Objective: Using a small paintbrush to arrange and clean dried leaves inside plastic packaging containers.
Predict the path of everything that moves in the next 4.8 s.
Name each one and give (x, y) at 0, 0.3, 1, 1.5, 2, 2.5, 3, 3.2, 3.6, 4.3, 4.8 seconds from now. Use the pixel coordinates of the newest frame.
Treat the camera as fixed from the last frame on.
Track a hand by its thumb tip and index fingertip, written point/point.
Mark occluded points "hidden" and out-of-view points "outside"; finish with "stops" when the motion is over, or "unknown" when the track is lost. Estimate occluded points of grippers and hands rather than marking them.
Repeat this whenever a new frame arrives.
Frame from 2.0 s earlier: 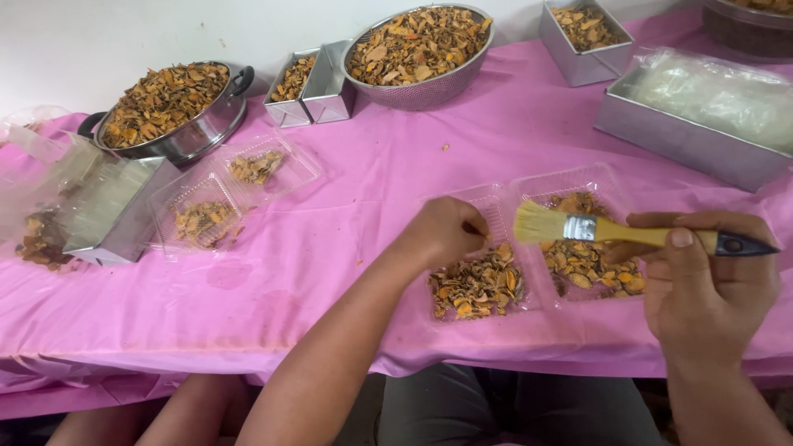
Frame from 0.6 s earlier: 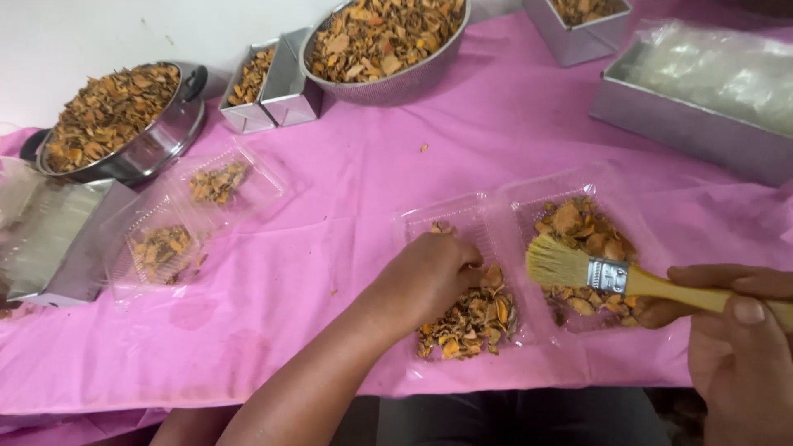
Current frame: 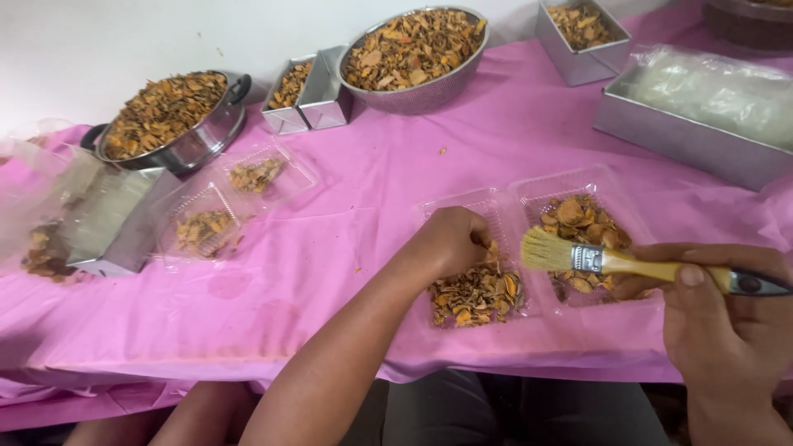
yellow-handled paintbrush: (644, 266) (623, 263) (564, 267) (606, 234) (620, 247) (631, 255) (622, 264) (631, 264) (631, 267) (591, 270) (593, 270)
round dried orange slice: (492, 253) (490, 249) (480, 229) (475, 214) hidden hidden hidden hidden hidden hidden hidden
left hand: (482, 257)/(488, 256) (476, 249)/(490, 256) (479, 239)/(481, 231) (473, 218)/(472, 213) (427, 216)/(451, 215) (416, 227)/(448, 221) (426, 269)/(474, 259) (431, 269)/(472, 260) (454, 276)/(471, 262) (479, 255)/(483, 247) (472, 251)/(476, 244)
right hand: (686, 266)/(671, 260) (653, 262)/(654, 252) (588, 270)/(582, 259) (656, 233)/(654, 231) (660, 242)/(668, 240) (665, 247)/(665, 247) (660, 259)/(667, 253) (668, 260)/(674, 255) (668, 266)/(673, 256) (622, 271)/(618, 260) (627, 269)/(621, 256)

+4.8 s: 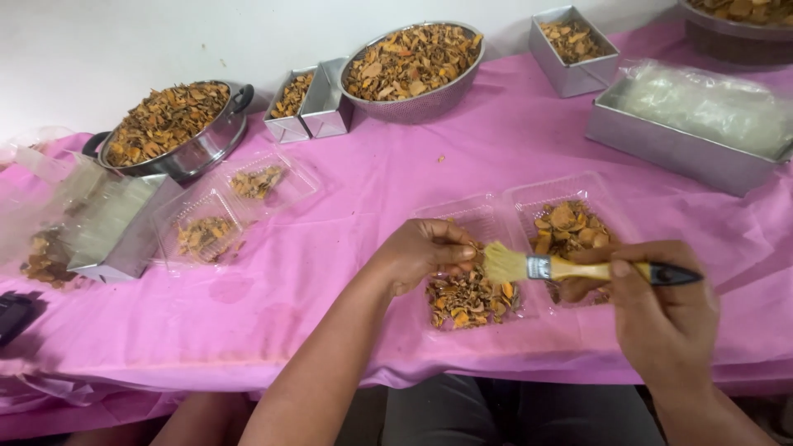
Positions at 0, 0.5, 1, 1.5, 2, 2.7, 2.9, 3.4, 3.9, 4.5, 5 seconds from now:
yellow-handled paintbrush: (586, 270) (608, 239) (581, 255) (609, 250) (633, 265) (631, 271) (630, 271) (625, 272) (614, 269) (561, 263) (575, 267)
dried brown slice: (478, 256) (470, 242) (475, 249) (448, 216) hidden hidden hidden hidden hidden hidden hidden
small dried slice: hidden hidden hidden hidden hidden hidden hidden hidden hidden (463, 242) (447, 224)
left hand: (470, 254)/(474, 247) (460, 243)/(463, 234) (467, 245)/(471, 236) (446, 214)/(443, 208) (417, 233)/(453, 215) (465, 267)/(481, 268) (464, 268)/(477, 270) (453, 272)/(474, 261) (461, 265)/(470, 265) (460, 244)/(467, 235) (445, 221)/(448, 215)
right hand: (618, 268)/(612, 256) (654, 234)/(660, 228) (617, 246)/(614, 242) (646, 246)/(647, 237) (669, 257)/(671, 254) (668, 263)/(671, 260) (668, 263)/(672, 258) (662, 263)/(667, 259) (651, 261)/(652, 255) (595, 267)/(590, 256) (606, 268)/(607, 260)

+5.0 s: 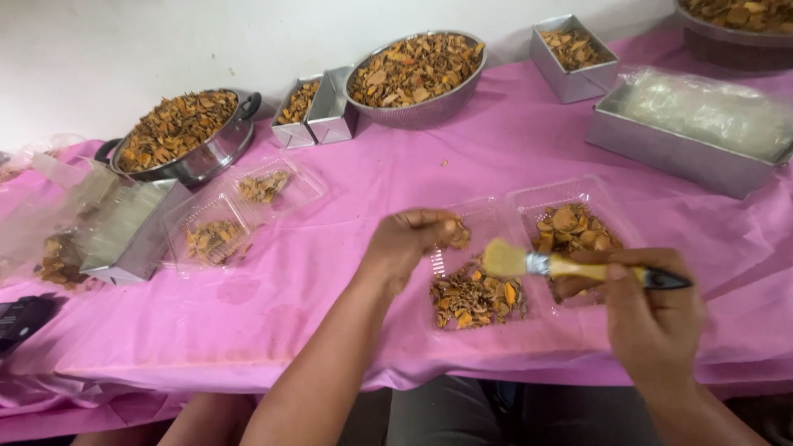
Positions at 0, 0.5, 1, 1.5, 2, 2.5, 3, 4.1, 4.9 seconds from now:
yellow-handled paintbrush: (582, 269) (631, 270) (639, 276) (636, 277) (606, 270) (565, 281) (606, 262) (633, 275) (630, 279)
small dried slice: hidden hidden hidden hidden (494, 256) (476, 247) (441, 212) hidden hidden
left hand: (453, 225)/(456, 219) (417, 239)/(452, 235) (479, 268)/(509, 264) (461, 269)/(472, 275) (490, 261)/(497, 251) (479, 260)/(480, 250) (442, 224)/(441, 214) (445, 248)/(468, 248) (464, 278)/(467, 280)
right hand: (613, 270)/(614, 262) (669, 268)/(672, 265) (674, 276)/(675, 268) (674, 274)/(686, 273) (637, 278)/(642, 267) (590, 288)/(585, 275) (645, 260)/(645, 251) (670, 273)/(671, 269) (666, 276)/(668, 273)

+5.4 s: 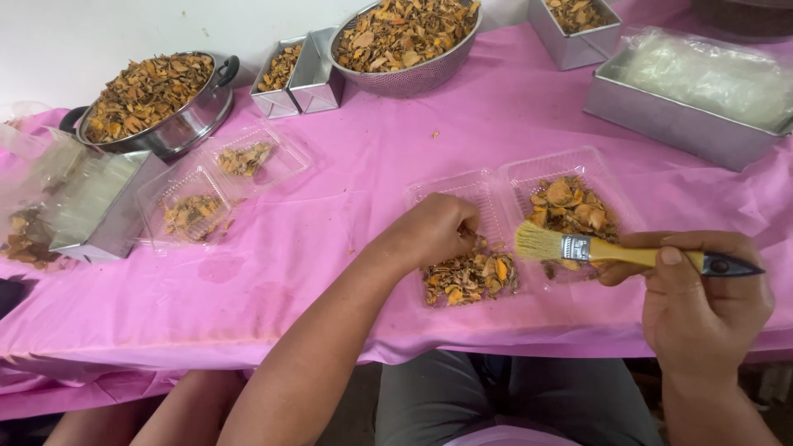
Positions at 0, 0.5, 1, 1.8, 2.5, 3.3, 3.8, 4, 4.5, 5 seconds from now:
yellow-handled paintbrush: (629, 254) (593, 260) (568, 247) (636, 238) (643, 253) (621, 256) (600, 252) (577, 262) (612, 237) (622, 249)
dried orange slice: (478, 242) (481, 221) (460, 230) hidden hidden hidden hidden hidden hidden hidden
small dried slice: hidden hidden hidden hidden hidden hidden hidden (468, 227) (439, 194) hidden
left hand: (464, 243)/(465, 245) (471, 224)/(475, 222) (461, 231)/(468, 226) (424, 198)/(439, 198) (474, 265)/(489, 270) (470, 243)/(488, 236) (456, 239)/(484, 214) (458, 235)/(470, 200) (434, 202)/(441, 187) (422, 205)/(436, 181)
right hand: (670, 251)/(670, 248) (625, 260)/(613, 248) (605, 247)/(598, 237) (673, 236)/(674, 231) (683, 250)/(681, 241) (656, 256)/(654, 248) (632, 255)/(634, 245) (602, 257)/(591, 248) (642, 233)/(643, 229) (650, 245)/(653, 241)

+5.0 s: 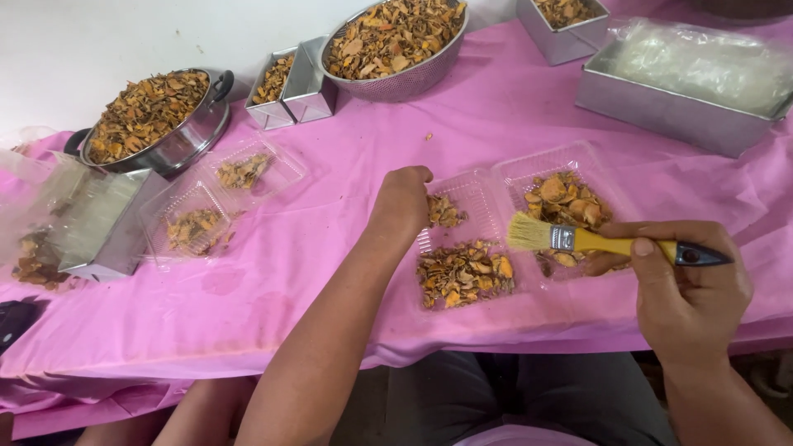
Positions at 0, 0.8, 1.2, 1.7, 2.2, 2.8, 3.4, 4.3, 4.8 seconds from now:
yellow-handled paintbrush: (611, 244) (616, 253) (558, 285) (600, 242) (612, 248) (614, 253) (619, 256) (569, 276) (562, 263)
pale dried orange slice: hidden hidden (473, 237) (431, 193) hidden hidden hidden hidden hidden
left hand: (417, 207)/(430, 183) (465, 259)/(466, 273) (475, 240)/(477, 233) (420, 193)/(434, 193) (409, 227)/(434, 222) (478, 266)/(485, 276) (462, 276)/(483, 282) (463, 243)/(472, 230) (459, 251)/(464, 220)
right hand: (638, 239)/(642, 234) (648, 248)/(650, 241) (585, 281)/(572, 269) (627, 241)/(625, 231) (640, 248)/(641, 242) (644, 249)/(636, 246) (650, 254)/(644, 251) (597, 277)/(596, 268) (596, 262)/(593, 253)

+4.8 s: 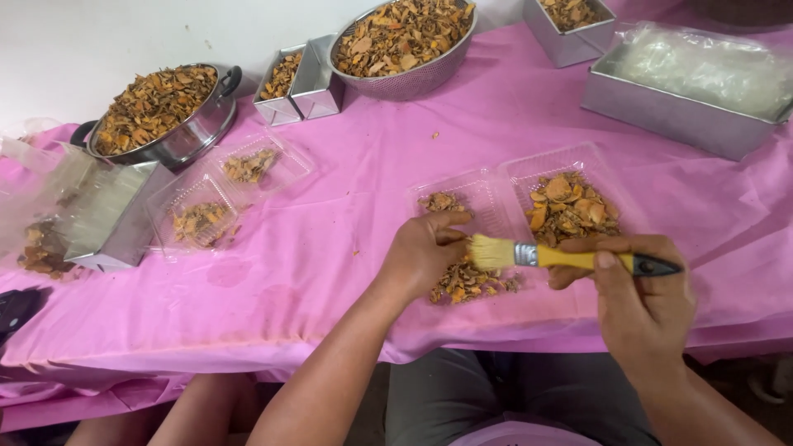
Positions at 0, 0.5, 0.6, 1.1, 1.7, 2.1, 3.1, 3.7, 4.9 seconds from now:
yellow-handled paintbrush: (571, 258) (594, 242) (593, 239) (579, 262) (624, 258) (620, 262) (595, 272) (585, 257) (629, 235)
bright dried orange slice: (470, 247) (474, 249) (469, 244) (457, 217) hidden hidden hidden hidden hidden
small dried orange slice: hidden hidden hidden hidden hidden hidden (487, 240) (482, 239) (451, 186)
left hand: (467, 247)/(471, 216) (459, 248)/(467, 204) (462, 244)/(460, 200) (449, 218)/(447, 191) (443, 210)/(453, 216) (453, 250)/(485, 270) (490, 252)/(488, 243) (484, 247)/(485, 231) (454, 196)/(452, 190)
right hand: (604, 257)/(602, 248) (634, 237)/(636, 229) (636, 241)/(638, 231) (612, 268)/(603, 255) (662, 260)/(662, 256) (657, 263)/(658, 260) (631, 273)/(629, 265) (619, 259)/(614, 247) (672, 236)/(671, 229)

